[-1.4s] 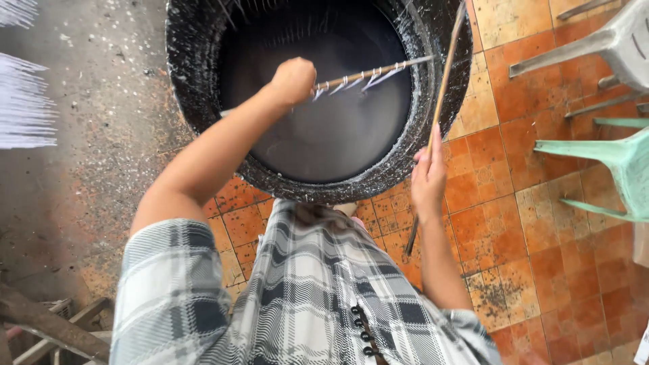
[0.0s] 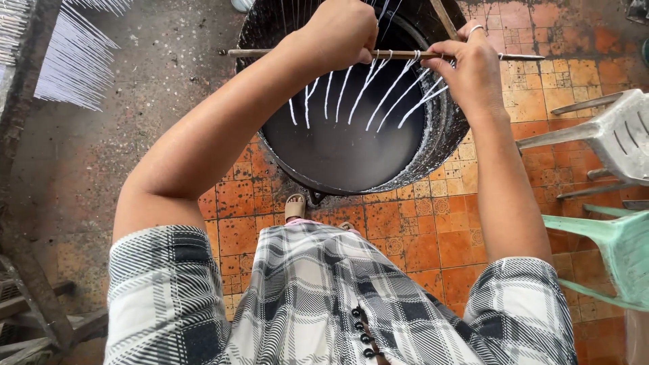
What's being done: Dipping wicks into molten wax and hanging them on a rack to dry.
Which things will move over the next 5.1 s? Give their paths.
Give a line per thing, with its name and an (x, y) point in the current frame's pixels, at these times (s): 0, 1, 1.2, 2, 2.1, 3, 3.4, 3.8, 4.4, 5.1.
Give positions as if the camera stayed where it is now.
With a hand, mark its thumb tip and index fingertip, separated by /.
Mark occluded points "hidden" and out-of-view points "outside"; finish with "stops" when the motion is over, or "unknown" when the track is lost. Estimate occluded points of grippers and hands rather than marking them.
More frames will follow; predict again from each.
wooden rod with hanging white wicks: (385, 55) (392, 66) (394, 66) (407, 68) (406, 69) (403, 77) (405, 79) (404, 80) (408, 77) (405, 63)
plain long wooden stick: (445, 20) (449, 25) (450, 27) (451, 26) (448, 28) (456, 30) (527, 73) (500, 74) (510, 104) (471, 153)
left hand: (367, 60)/(367, 53) (315, 65)/(315, 58) (314, 64)/(315, 47) (297, 57)/(301, 54) (297, 58)/(302, 56) (299, 68)/(304, 67) (291, 71)/(296, 72) (288, 72)/(293, 73) (294, 71)/(298, 71) (283, 71)/(286, 71)
right hand: (424, 62)/(432, 46) (433, 74)/(439, 63) (433, 75)/(439, 66) (434, 83)/(440, 56) (431, 78)/(434, 60) (442, 76)/(447, 51) (503, 103)/(504, 96) (489, 97)/(491, 86) (502, 117)/(497, 98) (473, 184)/(479, 167)

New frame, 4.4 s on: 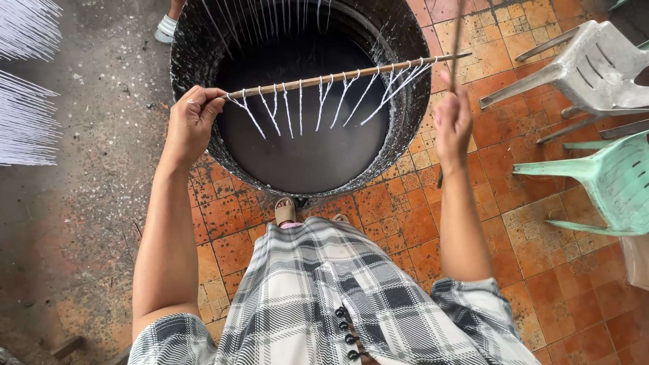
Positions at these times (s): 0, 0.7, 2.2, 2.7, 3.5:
wooden rod with hanging white wicks: (343, 76) (337, 61) (329, 21) (298, 7) (326, 24)
plain long wooden stick: (452, 81) (431, 133) (441, 138) (424, 164) (437, 132)
left hand: (222, 96)/(227, 95) (212, 98)/(215, 97) (186, 75)/(192, 72) (169, 64)/(174, 62) (190, 85)/(196, 81)
right hand: (447, 96)/(439, 77) (438, 164)/(440, 146) (443, 150)/(445, 128) (414, 156)/(409, 144) (438, 137)/(437, 114)

